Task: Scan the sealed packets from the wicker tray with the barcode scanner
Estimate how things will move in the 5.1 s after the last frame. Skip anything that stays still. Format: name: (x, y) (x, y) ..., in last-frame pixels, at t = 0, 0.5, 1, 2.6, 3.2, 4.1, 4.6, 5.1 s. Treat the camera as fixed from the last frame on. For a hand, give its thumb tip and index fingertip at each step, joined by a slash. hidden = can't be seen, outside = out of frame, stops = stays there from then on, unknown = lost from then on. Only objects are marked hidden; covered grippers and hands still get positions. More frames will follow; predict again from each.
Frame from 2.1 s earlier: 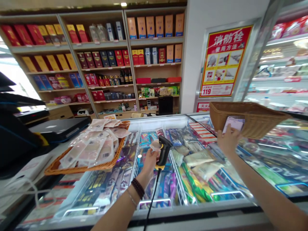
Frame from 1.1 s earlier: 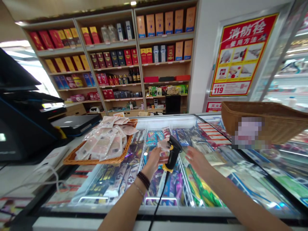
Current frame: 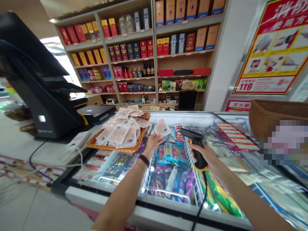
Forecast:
black and yellow barcode scanner: hidden (193, 147) (191, 147) (283, 160) (210, 133) (166, 143) (171, 139) (174, 138)
clear sealed packet with pink contents: (162, 128) (163, 129) (163, 129) (220, 137) (221, 138) (222, 141) stops
clear sealed packet with pink contents: hidden hidden hidden hidden hidden (127, 131) (135, 119) (158, 131)
left hand: (163, 133)/(162, 134) (161, 132)/(161, 132) (162, 131)/(161, 132) (212, 140)/(207, 138) (134, 123)/(136, 117) (130, 131)/(120, 124) (134, 122)/(132, 117) (160, 135)/(158, 130)

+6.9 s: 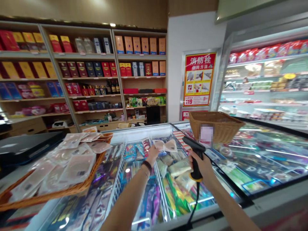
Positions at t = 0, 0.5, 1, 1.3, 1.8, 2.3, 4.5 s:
black and yellow barcode scanner: (196, 153) (186, 151) (146, 148) (132, 155) (136, 159) (130, 162) (156, 144)
clear sealed packet with pink contents: (78, 168) (78, 168) (78, 168) (79, 169) (86, 153) (99, 152) (135, 163)
left hand: (163, 147)/(164, 144) (152, 148)/(152, 145) (87, 156)/(82, 146) (74, 179)/(69, 170) (91, 157)/(87, 161) (105, 156)/(102, 158) (104, 148)/(106, 142)
right hand: (187, 150)/(192, 155) (177, 150)/(181, 155) (137, 149)/(144, 155) (123, 158)/(130, 162) (127, 162)/(134, 167) (122, 169)/(128, 173) (149, 145)/(154, 148)

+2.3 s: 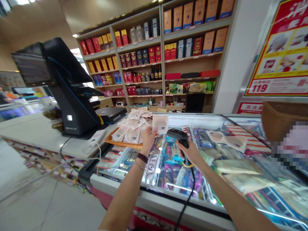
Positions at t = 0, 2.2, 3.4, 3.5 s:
black and yellow barcode scanner: (181, 140) (212, 130) (167, 136) (167, 136)
clear sealed packet with pink contents: (160, 124) (213, 136) stops
clear sealed packet with pink contents: (132, 135) (132, 135) (144, 125) (145, 124)
left hand: (157, 129)/(155, 130) (157, 123)/(158, 119) unknown
right hand: (174, 143)/(178, 148) (203, 129)/(207, 134) (161, 138)/(166, 144) (160, 138)/(165, 144)

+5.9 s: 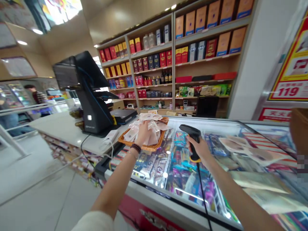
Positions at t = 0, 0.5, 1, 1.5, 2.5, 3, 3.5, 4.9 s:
black and yellow barcode scanner: (193, 137) (184, 142) (184, 143) (182, 144) (250, 156) (304, 166) hidden (177, 143)
clear sealed packet with pink contents: (152, 137) (145, 135) (156, 128) (156, 129) (230, 141) (249, 151) stops
clear sealed packet with pink contents: hidden hidden hidden hidden (149, 136) (149, 136) hidden (153, 131)
left hand: (149, 129)/(150, 122) (146, 140)/(140, 130) (154, 133)/(153, 129) (153, 134)/(153, 130) (223, 142)/(222, 139) (221, 144)/(225, 145) (163, 128)/(165, 123) (149, 136)/(149, 133)
right hand: (185, 136)/(189, 142) (177, 143)/(182, 150) (177, 144)/(182, 152) (175, 146)/(181, 154) unknown

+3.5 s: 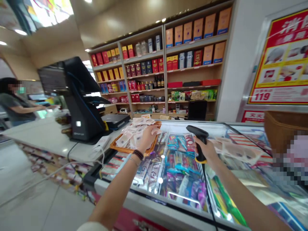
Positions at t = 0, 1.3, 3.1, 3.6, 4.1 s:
black and yellow barcode scanner: hidden (169, 147) hidden hidden (176, 146)
clear sealed packet with pink contents: hidden (146, 136) (242, 161) stops
left hand: (156, 132)/(157, 128) (142, 141)/(142, 138) (210, 152)/(214, 148) (152, 134)/(154, 128) (140, 145)/(135, 135)

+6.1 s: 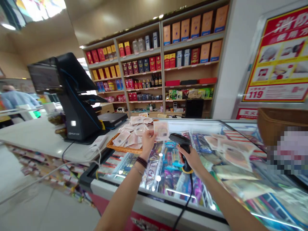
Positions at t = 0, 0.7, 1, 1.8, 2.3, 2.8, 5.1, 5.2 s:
black and yellow barcode scanner: (183, 144) (262, 157) (257, 156) (178, 139) (173, 146) (171, 145) (234, 144) (217, 139)
clear sealed packet with pink contents: (161, 131) (228, 139) (227, 137) (220, 141) (220, 141) (220, 141) hidden hidden
clear sealed packet with pink contents: (141, 130) (141, 130) (141, 130) (141, 130) (145, 131) (149, 131) (215, 141) hidden
left hand: (157, 132)/(155, 133) (222, 138)/(216, 139) (227, 141)/(222, 144) (142, 132)/(137, 126) unknown
right hand: (176, 146)/(181, 154) (248, 151)/(252, 161) (243, 152)/(247, 162) (171, 140)/(175, 146) (166, 146)/(170, 153) (164, 147)/(168, 155) (222, 140)/(225, 149) (207, 137)/(211, 144)

